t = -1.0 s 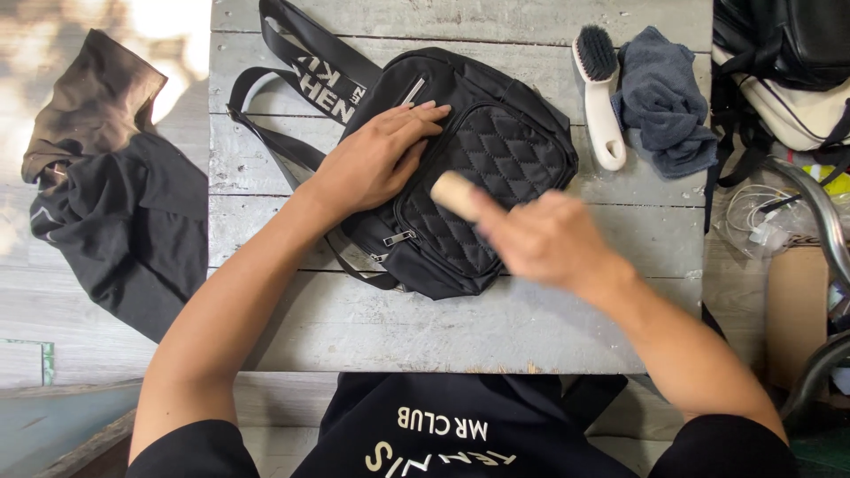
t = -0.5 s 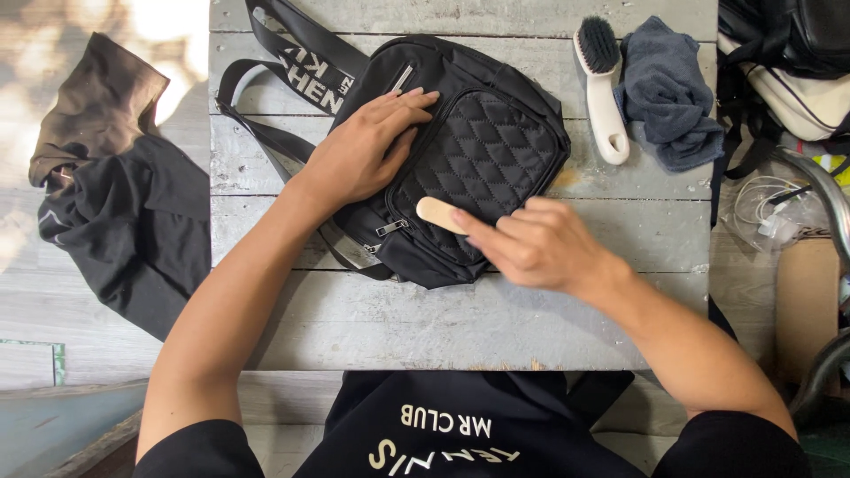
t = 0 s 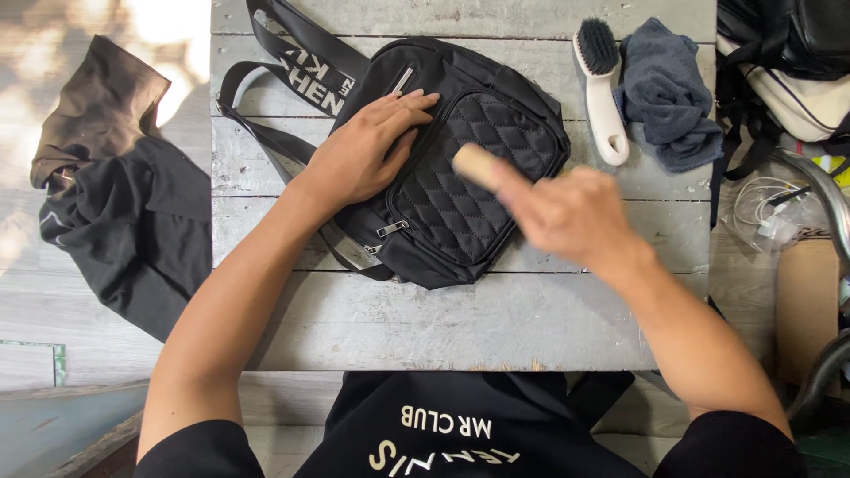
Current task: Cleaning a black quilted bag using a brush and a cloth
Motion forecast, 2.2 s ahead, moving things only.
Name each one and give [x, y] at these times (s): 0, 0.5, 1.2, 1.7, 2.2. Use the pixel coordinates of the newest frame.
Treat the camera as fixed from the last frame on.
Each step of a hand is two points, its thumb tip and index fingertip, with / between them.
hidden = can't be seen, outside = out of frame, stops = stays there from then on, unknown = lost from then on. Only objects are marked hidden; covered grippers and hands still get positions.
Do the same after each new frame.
small wooden brush: [482, 169] [456, 187] [432, 223] [437, 237] [480, 199]
right hand: [512, 183]/[488, 156] [477, 219]/[457, 189] [468, 239]/[442, 213] [472, 252]/[449, 224] [499, 231]/[474, 193]

